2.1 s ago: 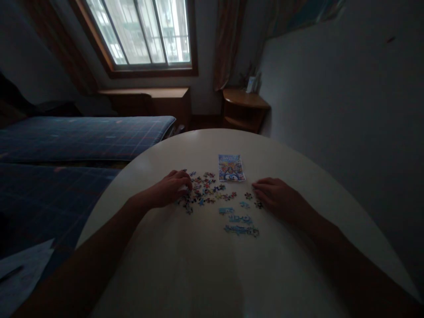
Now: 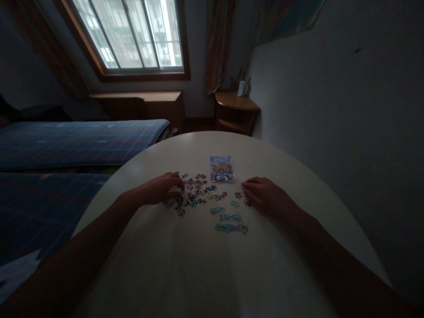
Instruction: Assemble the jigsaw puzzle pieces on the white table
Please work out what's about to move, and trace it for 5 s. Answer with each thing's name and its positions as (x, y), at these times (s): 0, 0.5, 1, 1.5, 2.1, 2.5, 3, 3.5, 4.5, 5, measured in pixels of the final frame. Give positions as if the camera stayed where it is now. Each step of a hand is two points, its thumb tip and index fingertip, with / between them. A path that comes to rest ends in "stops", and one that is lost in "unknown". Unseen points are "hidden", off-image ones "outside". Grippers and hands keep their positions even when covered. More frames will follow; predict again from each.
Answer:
small light blue puzzle piece: (185, 176) (185, 176) (185, 176) (197, 187) (219, 206) (218, 206) (218, 208) (218, 209) (221, 212) (221, 212)
left hand: (182, 194)/(183, 192) (182, 193)/(186, 189) (183, 193)/(183, 191) (196, 190)/(193, 187) (218, 208)/(212, 196) (216, 207)/(206, 195) (216, 207)/(208, 201) (216, 212)/(217, 207) (213, 218)/(215, 219) (214, 218)/(216, 218)
right hand: (246, 191)/(241, 187) (246, 191)/(241, 187) (246, 191)/(240, 187) (246, 188)/(240, 184) (220, 214)/(216, 207) (221, 210)/(218, 204) (222, 212)/(221, 201) (221, 213)/(223, 200) (231, 220)/(227, 217) (230, 219)/(228, 218)

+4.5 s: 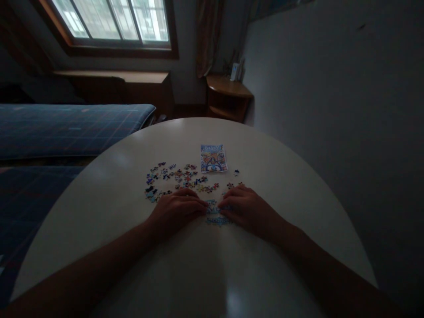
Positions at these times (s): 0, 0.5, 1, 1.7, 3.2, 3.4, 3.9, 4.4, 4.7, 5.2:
left hand: (204, 211)/(206, 211) (204, 212)/(207, 211) (200, 212)/(208, 212) (204, 212)/(209, 209) (201, 203)/(200, 203) (207, 212)/(206, 202) (207, 208)/(207, 198) (208, 207)/(206, 203) (209, 207)/(209, 205) (204, 204)/(206, 200)
right hand: (222, 212)/(219, 209) (221, 211)/(219, 209) (221, 211)/(219, 210) (221, 211)/(219, 210) (216, 205)/(212, 205) stops

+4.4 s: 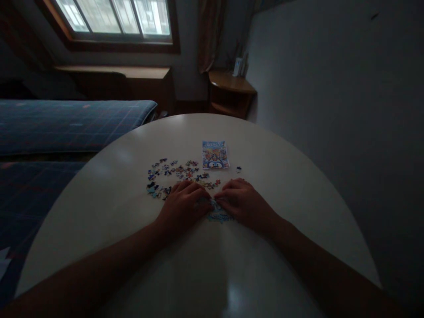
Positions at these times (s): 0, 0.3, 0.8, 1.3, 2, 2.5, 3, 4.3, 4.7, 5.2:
small light blue puzzle piece: (213, 200) (214, 200) (213, 200) (213, 200) (222, 200) (219, 199) (219, 198) hidden hidden hidden
left hand: (210, 204)/(208, 200) (211, 204)/(210, 201) (206, 200)/(208, 197) (201, 197)/(201, 196) (211, 216)/(217, 211) stops
right hand: (218, 201)/(213, 198) (218, 202)/(214, 199) (219, 202)/(214, 199) (218, 203)/(215, 200) (227, 199)/(222, 199) (224, 198)/(218, 198) (220, 195)/(214, 195) (220, 198)/(215, 187) (223, 192)/(216, 184) (223, 196)/(213, 185)

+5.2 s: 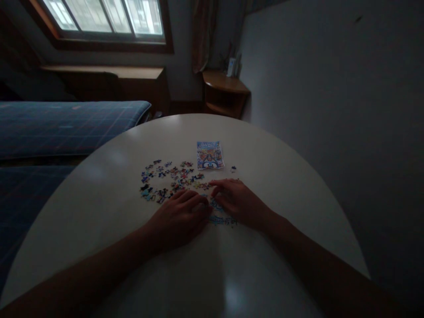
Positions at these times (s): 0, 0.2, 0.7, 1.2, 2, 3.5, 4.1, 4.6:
right hand: (218, 196)/(208, 185) (217, 198)/(208, 185) (222, 193)/(213, 186) (226, 194)/(217, 183) (227, 195)/(222, 181) (227, 208)/(222, 202) (227, 209)/(222, 201) (229, 209)/(226, 201)

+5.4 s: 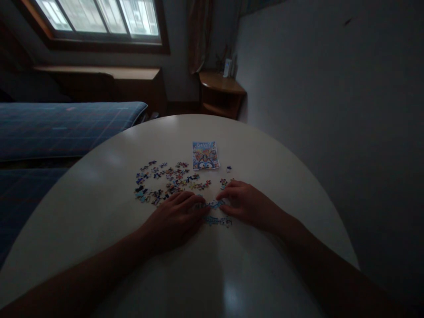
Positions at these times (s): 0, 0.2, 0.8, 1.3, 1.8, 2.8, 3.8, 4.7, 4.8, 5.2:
left hand: (201, 217)/(210, 211) (201, 217)/(209, 211) (196, 210)/(199, 207) (199, 210)/(202, 209) (199, 210)/(203, 209) (191, 198)/(194, 198) (190, 198)/(194, 198) (192, 199)/(196, 197) stops
right hand: (222, 206)/(216, 201) (222, 207)/(216, 202) (223, 206)/(219, 200) (222, 204)/(218, 198) (222, 203)/(215, 199) (224, 199)/(218, 192) (232, 189)/(231, 183) (231, 193)/(227, 186) (230, 192)/(227, 188) (231, 193)/(230, 190)

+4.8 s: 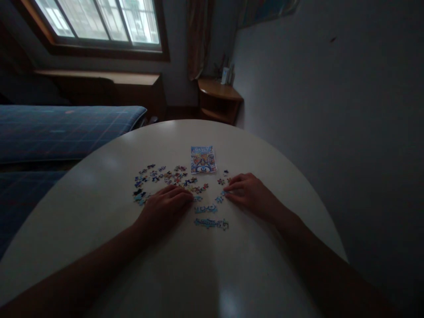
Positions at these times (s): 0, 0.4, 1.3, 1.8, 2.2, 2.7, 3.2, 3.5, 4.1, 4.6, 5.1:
small light blue puzzle piece: (224, 193) (224, 195) (211, 203) (211, 203) (211, 203) (211, 204) (211, 204) (211, 204) (212, 203) (214, 202) (213, 199)
left hand: (190, 201)/(193, 200) (191, 200)/(194, 199) (200, 231)/(209, 217) (200, 231)/(209, 217) (200, 231)/(208, 217) (204, 234)/(207, 222) (204, 235)/(208, 220) (204, 234)/(209, 219) (207, 246)/(214, 219) (209, 250)/(216, 218) (210, 251)/(218, 217)
right hand: (227, 195)/(224, 191) (228, 196)/(227, 193) (216, 205)/(213, 201) (216, 202)/(211, 199) (216, 203)/(211, 200) (217, 200)/(214, 199) (219, 200)/(218, 199) (220, 201)/(218, 200) (218, 205)/(215, 200) (219, 205)/(215, 200) (218, 199)/(215, 198)

